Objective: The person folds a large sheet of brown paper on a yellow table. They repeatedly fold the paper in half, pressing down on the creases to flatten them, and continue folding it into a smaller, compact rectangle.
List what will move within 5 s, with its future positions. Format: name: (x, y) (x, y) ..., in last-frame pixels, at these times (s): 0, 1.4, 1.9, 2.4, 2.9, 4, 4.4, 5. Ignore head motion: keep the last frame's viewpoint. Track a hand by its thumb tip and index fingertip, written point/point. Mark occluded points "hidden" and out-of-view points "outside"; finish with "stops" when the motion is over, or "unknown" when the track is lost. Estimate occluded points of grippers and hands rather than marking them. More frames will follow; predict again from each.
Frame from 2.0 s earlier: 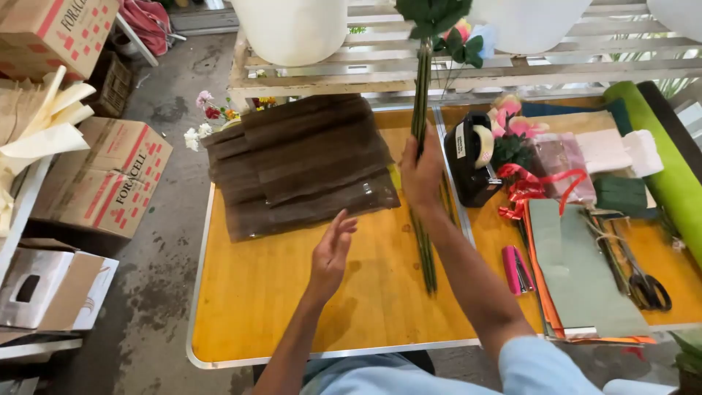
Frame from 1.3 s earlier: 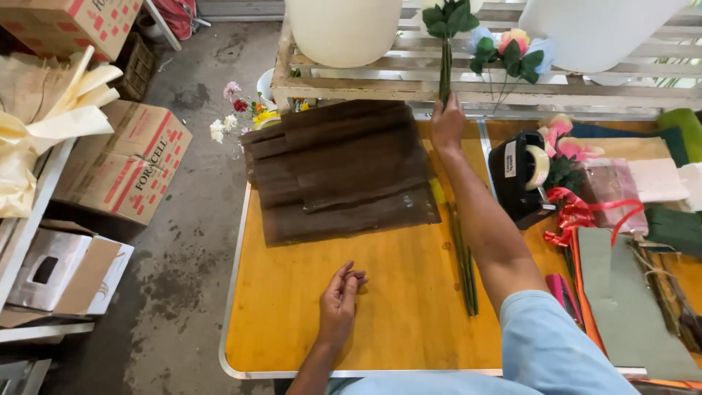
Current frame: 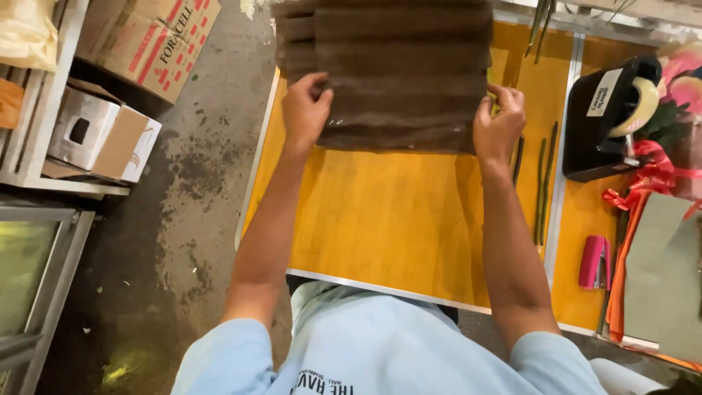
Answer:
brown paper sheet: (401, 68) (388, 166) (396, 174) (397, 193) (400, 189) (408, 173) (405, 181) (393, 215)
brown paper sheet: (367, 110) (365, 182) (303, 153) stops
left hand: (328, 91)/(328, 77) (351, 225)/(349, 203) (357, 226)/(353, 191) (375, 165)/(367, 143) (359, 134)/(358, 103) (402, 192)/(413, 142) (279, 186)/(336, 157) (317, 231)/(326, 228)
right hand: (490, 97)/(488, 85) (417, 244)/(423, 220) (435, 265)/(424, 263) (450, 291)/(442, 291) (458, 295)/(447, 294) (474, 186)/(478, 168) (500, 241)/(495, 229) (475, 259)/(461, 254)

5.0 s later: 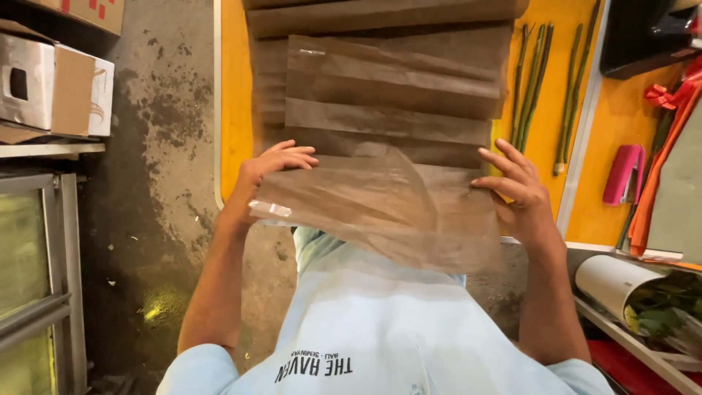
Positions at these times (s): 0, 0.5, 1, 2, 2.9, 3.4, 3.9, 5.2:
brown paper sheet: (393, 148) (403, 115) (399, 111) (401, 112) (393, 116) (410, 113) (397, 113) (395, 112)
left hand: (303, 180)/(313, 174) (319, 136)/(304, 120) (316, 133)/(284, 101) (389, 110)/(371, 63) (369, 119)/(349, 76) (432, 137)/(422, 89) (352, 111)/(322, 72) (415, 158)/(395, 108)
right hand: (490, 188)/(474, 184) (492, 154)/(493, 147) (482, 161)/(487, 142) (419, 106)/(437, 69) (436, 112)/(446, 79) (449, 108)/(462, 75) (451, 111)/(463, 78) (422, 92)/(431, 55)

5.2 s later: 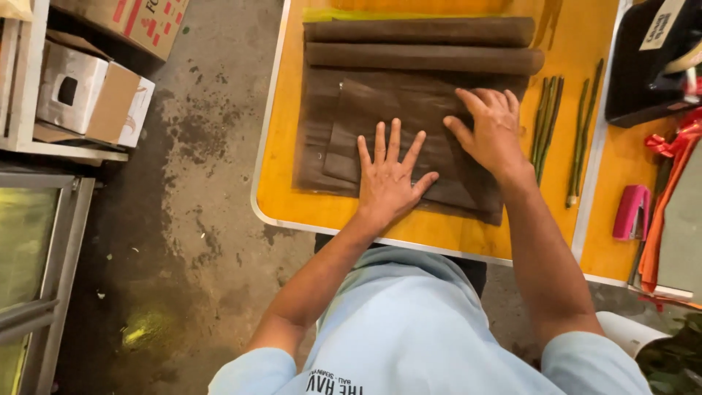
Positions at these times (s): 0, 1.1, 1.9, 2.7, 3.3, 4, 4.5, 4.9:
brown paper sheet: (422, 137) (420, 134) (424, 151) (415, 125) (420, 145) (414, 143) stops
left hand: (439, 177)/(424, 132) (435, 213)/(428, 174) (428, 225)/(412, 206) (426, 210)/(417, 175) (396, 226)/(399, 228) (343, 166)/(329, 131) (374, 199)/(379, 171) (347, 202)/(349, 161)
right hand: (447, 124)/(457, 93) (465, 129)/(460, 124) (436, 234)/(441, 231) (454, 174)/(445, 154) (434, 226)/(421, 213) (399, 183)/(392, 163) stops

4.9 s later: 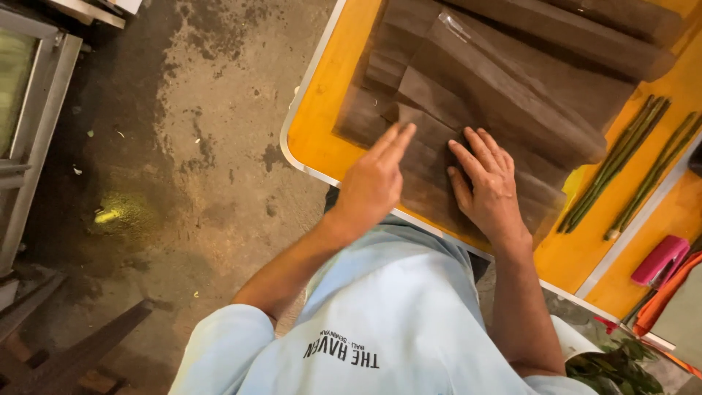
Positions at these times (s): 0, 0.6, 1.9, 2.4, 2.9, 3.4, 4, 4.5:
brown paper sheet: (488, 123) (486, 122) (494, 141) (494, 144) (507, 145) (500, 142) (490, 140) (492, 144)
left hand: (392, 169)/(414, 125) (384, 163)/(397, 116) (450, 172)/(470, 141) (449, 171)/(468, 139) (442, 178)/(489, 154) (459, 190)/(492, 165) (452, 180)/(472, 139) (432, 158)/(448, 102)
right hand: (451, 169)/(451, 142) (447, 172)/(448, 144) (514, 204)/(535, 185) (528, 220)/(535, 205) (545, 235)/(560, 221) (513, 213)/(520, 194) (497, 193)/(519, 170) (514, 203)/(539, 180)

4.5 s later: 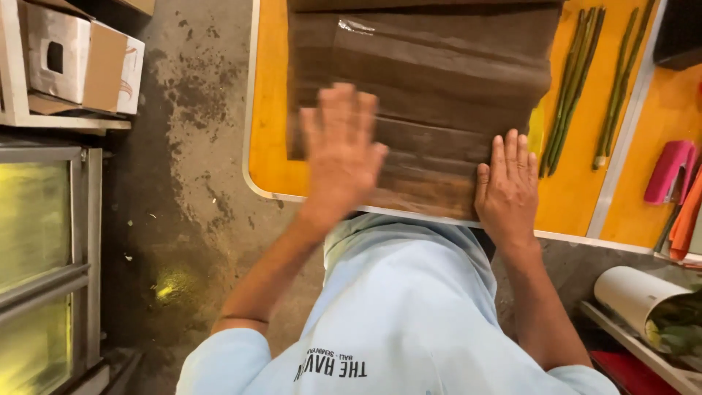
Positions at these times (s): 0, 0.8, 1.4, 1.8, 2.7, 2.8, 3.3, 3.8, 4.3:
brown paper sheet: (433, 118) (438, 118) (439, 119) (442, 112) (451, 98) (451, 95) (445, 94) (446, 96) (446, 101)
left hand: (382, 150)/(369, 96) (389, 153)/(393, 114) (352, 134)/(376, 131) (340, 131)/(373, 132) (361, 114)/(366, 94) (359, 113)/(361, 100) (359, 113)/(348, 107) (360, 122)/(345, 85) (359, 127)/(341, 58)
right hand: (481, 166)/(498, 136) (495, 158)/(499, 129) (529, 200)/(495, 174) (516, 197)/(508, 182) (582, 127)/(560, 120) (565, 142)/(583, 94) (536, 130)/(580, 93) (528, 132)/(560, 99) (527, 136)/(526, 137)

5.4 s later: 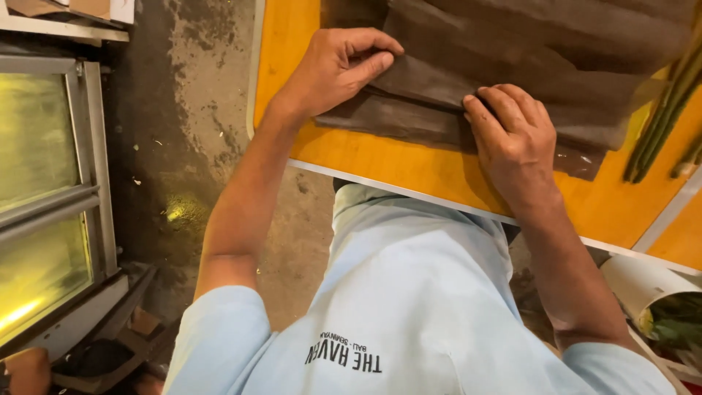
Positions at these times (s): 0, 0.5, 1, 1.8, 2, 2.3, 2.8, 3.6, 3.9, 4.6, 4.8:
left hand: (392, 57)/(399, 57) (385, 70)/(387, 62) (386, 71)/(386, 65) (418, 105)/(453, 78) (464, 156)/(473, 93) (469, 162)/(484, 103) (467, 160)/(486, 106) (458, 158)/(502, 113) (461, 155)/(504, 113) stops
right hand: (475, 101)/(471, 100) (485, 104)/(460, 101) (483, 102)/(446, 101) (479, 108)/(443, 96) (478, 116)/(464, 112) (605, 127)/(616, 111) (578, 122)/(568, 124) (659, 151)/(668, 133) (636, 145)/(660, 125) (619, 133)/(622, 128) (619, 132)/(620, 128)

